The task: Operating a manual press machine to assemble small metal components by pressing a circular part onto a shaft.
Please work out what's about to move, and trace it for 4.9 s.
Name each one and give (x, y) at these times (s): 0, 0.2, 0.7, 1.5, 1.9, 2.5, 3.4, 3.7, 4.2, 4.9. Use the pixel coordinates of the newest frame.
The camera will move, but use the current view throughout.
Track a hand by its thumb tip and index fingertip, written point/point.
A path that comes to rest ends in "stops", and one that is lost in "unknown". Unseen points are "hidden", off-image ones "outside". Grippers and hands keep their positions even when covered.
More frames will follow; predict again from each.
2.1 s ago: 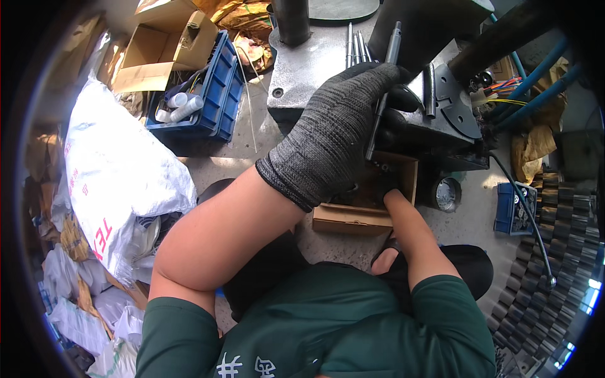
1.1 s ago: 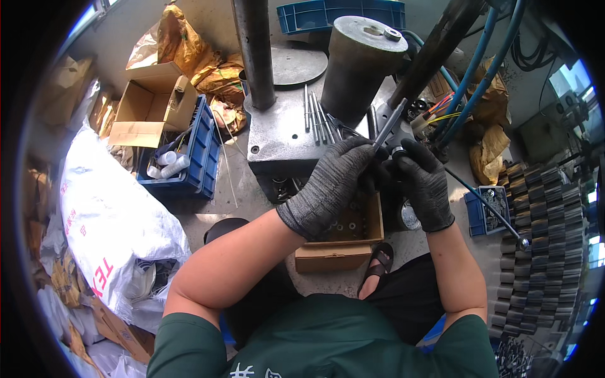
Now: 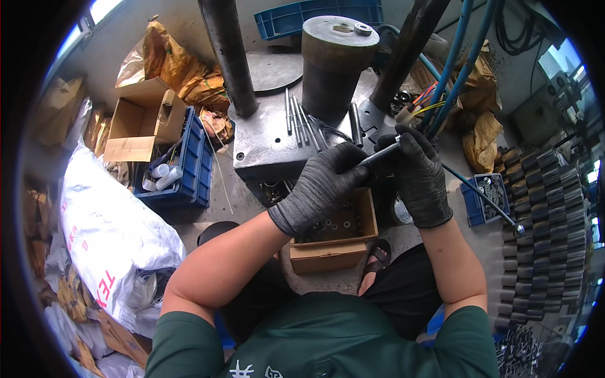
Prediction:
steel shaft: (372, 158) (375, 156) (375, 159) (394, 161) (383, 158) (394, 133) hidden hidden hidden (431, 263)
small silver bearing: (399, 140) (401, 139) (403, 142) (379, 164) (373, 156) hidden hidden hidden hidden hidden
left hand: (365, 170)/(364, 163) (369, 170)/(368, 163) (365, 173)/(367, 162) (364, 180)/(364, 164) (357, 168)/(363, 149) (317, 130)/(318, 116) (214, 129)/(218, 121) (189, 130)/(196, 127) (190, 135)/(192, 133) (195, 139)/(197, 133)
right hand: (414, 135)/(396, 126) (414, 136)/(393, 126) (417, 137)/(392, 126) (391, 158)/(369, 140) (384, 156)/(365, 131) (394, 121)/(390, 120) (437, 297)/(439, 293) (432, 298)/(435, 294) (435, 270)/(437, 268) (430, 265)/(431, 264)

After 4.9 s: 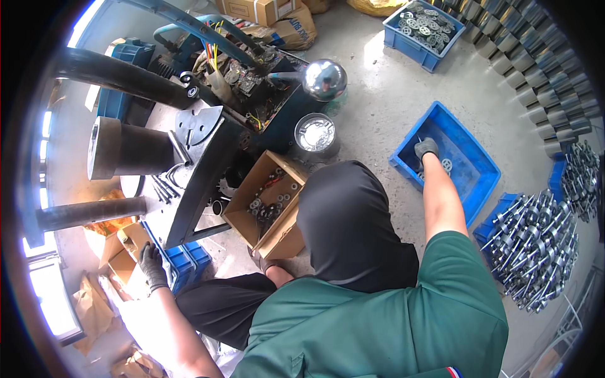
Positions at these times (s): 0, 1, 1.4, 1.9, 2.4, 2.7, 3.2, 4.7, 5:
steel shaft: (421, 144) (506, 192) (147, 210) (192, 202) (190, 135) (191, 148) (206, 182) (215, 195) (213, 181)
small silver bearing: hidden hidden hidden (187, 202) hidden hidden hidden (209, 186) (205, 174)
round slotted metal rotor: hidden (475, 180) (153, 229) (172, 187) (190, 154) (190, 166) (188, 185) (237, 67) (232, 93)
stack of slotted metal rotors: hidden (449, 182) (167, 238) (230, 256) (181, 220) (167, 213) (169, 223) (158, 233) (158, 233)
left hand: (146, 248)/(146, 242) (178, 228)/(172, 207) (178, 261)/(162, 202) (206, 237)/(223, 238) (183, 227)/(179, 217) (163, 211)/(161, 205) (158, 220)/(158, 212) (226, 209)/(239, 200) (219, 184)/(231, 180)
right hand: (420, 147)/(422, 144) (472, 202)/(488, 157) (162, 237)/(145, 210) (197, 208)/(180, 193) (187, 152)/(185, 133) (188, 166)/(182, 147) (185, 182)/(191, 174) (237, 64)/(237, 48) (236, 88)/(229, 84)

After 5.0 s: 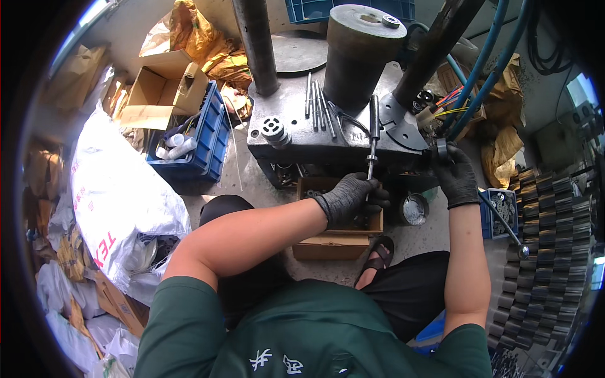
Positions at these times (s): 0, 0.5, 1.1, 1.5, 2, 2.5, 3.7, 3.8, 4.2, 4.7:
steel shaft: (371, 170) (378, 170) (378, 144) (344, 114) (346, 128) (348, 122) (354, 130) (356, 130) (347, 133) (337, 97)
small silver bearing: (372, 159) (377, 150) (380, 139) (334, 93) (334, 102) (331, 95) (341, 103) (342, 102) (329, 103) (307, 77)
round slotted metal rotor: (441, 150) (450, 143) (426, 75) (358, 13) (364, 18) (364, 18) (376, 19) stops
dark steel sleeve tube: (374, 117) (375, 118) (396, 96) (309, 52) (309, 58) (303, 57) (316, 64) (317, 64) (299, 67) (253, 57)
blue press lever with ball knob: (499, 217) (499, 217) (499, 217) (499, 217) (499, 217) (499, 217) (499, 217) (499, 217) (474, 192) (497, 172)
dark-ringed ball bearing: (390, 22) (390, 22) (390, 22) (413, 38) (433, 56) (420, 87) hidden hidden (391, 117) (391, 117)
left hand: (377, 180)/(380, 185) (387, 171)/(386, 168) (374, 149)/(380, 116) (348, 106)/(335, 78) (346, 116)/(336, 86) (343, 108)/(330, 85) (355, 118)/(345, 95) (355, 116)/(344, 93) (343, 115)/(332, 91) (328, 81)/(311, 61)
right hand: (446, 152)/(444, 143) (461, 140)/(450, 137) (416, 84)/(423, 69) (357, 18)/(367, 11) (422, 55)/(426, 54) (417, 85)/(420, 79) (374, 15)/(391, 14) (383, 20)/(398, 16) (500, 200)/(505, 186) (542, 170)/(553, 164)

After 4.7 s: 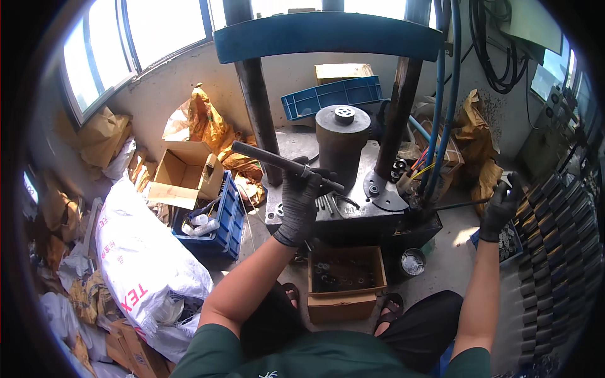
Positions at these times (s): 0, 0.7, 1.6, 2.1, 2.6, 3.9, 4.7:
steel shaft: (327, 183) (330, 98) (334, 99) (336, 103) (337, 95) (346, 98) hidden
small silver bearing: (306, 172) (318, 86) hidden hidden hidden hidden hidden
dark steel sleeve tube: (268, 158) (290, 65) (316, 49) (335, 48) (336, 49) (346, 57) (346, 66)
blue press lever with ball knob: (463, 204) (480, 196) (481, 198) (481, 197) (475, 208) (449, 243) (448, 243)
left hand: (320, 174)/(308, 160) (328, 92)/(318, 81) (335, 86)/(329, 79) (338, 85)/(334, 76) (343, 87)/(337, 79) (352, 95)/(345, 93) (353, 95)/(347, 93)
right hand: (504, 184)/(511, 174) (498, 150)/(501, 145) (498, 147)/(498, 145) (496, 148)/(496, 143) (487, 182)/(487, 174) (461, 286)/(467, 287) (462, 284)/(468, 285)

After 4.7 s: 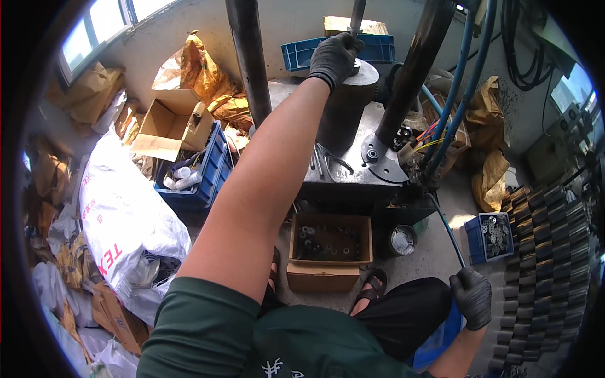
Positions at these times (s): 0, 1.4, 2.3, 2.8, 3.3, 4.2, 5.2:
round slotted metal rotor: (354, 67) (354, 67) (354, 67) (354, 67) (354, 67) hidden (363, 252)
dark steel sleeve tube: (358, 15) (351, 34) (352, 26) (353, 27) (352, 26) (383, 150) (356, 169)
blue press lever with ball knob: (449, 232) (450, 235) (452, 229) (451, 223) (472, 201) (466, 196) (472, 225)
left hand: (362, 47)/(356, 44) (356, 65)/(350, 29) (350, 39)/(351, 50) (349, 41)/(352, 47) (354, 42)/(356, 43) (382, 158)/(388, 145) (373, 213)/(375, 223)
right hand: (454, 278)/(460, 281) (455, 280)/(457, 280) (465, 273)/(462, 263) (469, 264)/(466, 255) (513, 180)/(512, 169) (496, 171)/(502, 170) (386, 223)/(387, 220)

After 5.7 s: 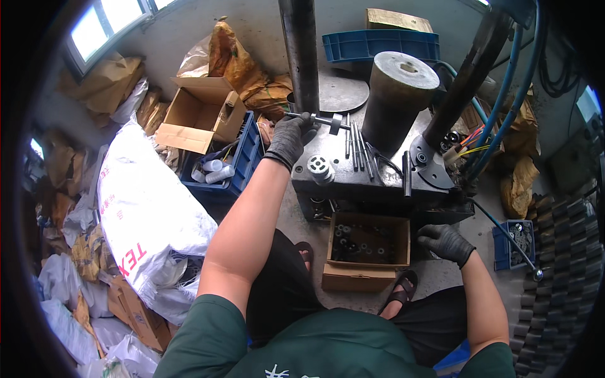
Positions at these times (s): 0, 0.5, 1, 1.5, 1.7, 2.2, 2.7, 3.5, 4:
steel shaft: (318, 120) (307, 130) stops
small silver bearing: (313, 118) (302, 130) stops
round slotted metal rotor: (336, 124) (322, 130) stops
steel shaft: (347, 137) (347, 137) (347, 137) (347, 137) (345, 130) (418, 196) (427, 201) (421, 202) (416, 211)
left hand: (308, 115)/(309, 116) (299, 127)/(298, 136) (347, 149)/(344, 140) (341, 156)/(338, 146) (339, 135)/(335, 132) (388, 220)/(385, 204) (321, 160)/(311, 152) (330, 167)/(324, 156) (328, 172)/(329, 157)
right hand: (421, 242)/(420, 236) (416, 247)/(415, 241) (411, 248)/(409, 241) (408, 250)/(405, 240) (407, 249)/(404, 239) (415, 200)/(398, 198) (426, 187)/(414, 194) (415, 196)/(408, 202) (408, 209)/(404, 209)

